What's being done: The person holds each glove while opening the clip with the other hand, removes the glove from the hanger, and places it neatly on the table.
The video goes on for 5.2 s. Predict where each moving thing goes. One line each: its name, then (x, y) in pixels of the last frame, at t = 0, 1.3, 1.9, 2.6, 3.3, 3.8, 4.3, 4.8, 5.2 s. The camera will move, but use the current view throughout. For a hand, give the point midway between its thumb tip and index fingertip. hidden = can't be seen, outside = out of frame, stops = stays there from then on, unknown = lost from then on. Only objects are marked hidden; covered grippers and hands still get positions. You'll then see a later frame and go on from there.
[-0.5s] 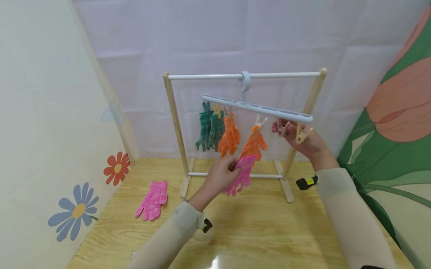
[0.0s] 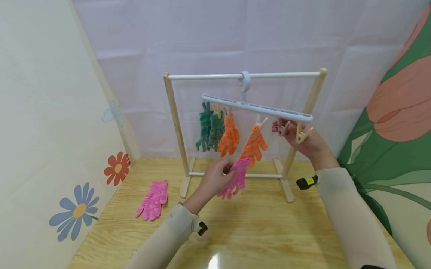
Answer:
pink knit glove: (236, 177) (223, 179) (218, 182) (210, 182) (198, 186) (192, 192) (185, 196) (183, 196) (180, 197)
left hand: (240, 171) (226, 177) (221, 179) (212, 181) (198, 185) (189, 187) (180, 189) (177, 187) (177, 185)

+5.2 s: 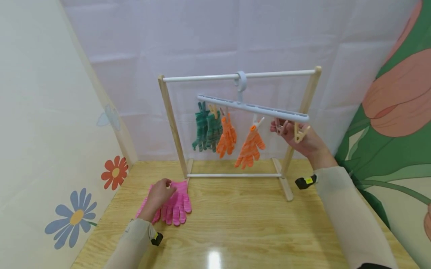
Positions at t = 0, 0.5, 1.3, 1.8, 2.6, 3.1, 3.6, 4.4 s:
pink knit glove: (177, 203) (169, 209) stops
left hand: (175, 186) (183, 184) (192, 182) (198, 179) (205, 176) (211, 173) (217, 169) (228, 163)

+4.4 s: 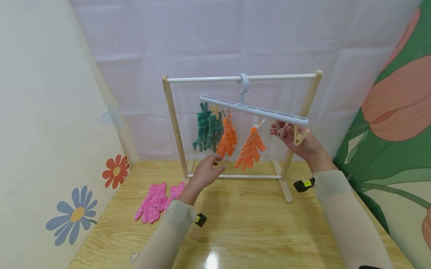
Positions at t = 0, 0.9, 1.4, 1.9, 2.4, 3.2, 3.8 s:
left hand: (228, 162) (236, 157) (241, 153) (245, 149) (250, 145) (256, 140) (257, 137)

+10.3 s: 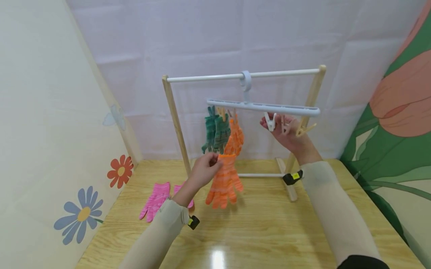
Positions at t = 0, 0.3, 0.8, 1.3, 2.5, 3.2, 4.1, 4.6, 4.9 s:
orange striped glove: (225, 182) (225, 184) (220, 188) (216, 193) (210, 201) (208, 203) stops
left hand: (225, 163) (225, 165) (220, 170) (215, 174) (208, 182) (206, 185) (202, 179) (206, 174) (209, 170)

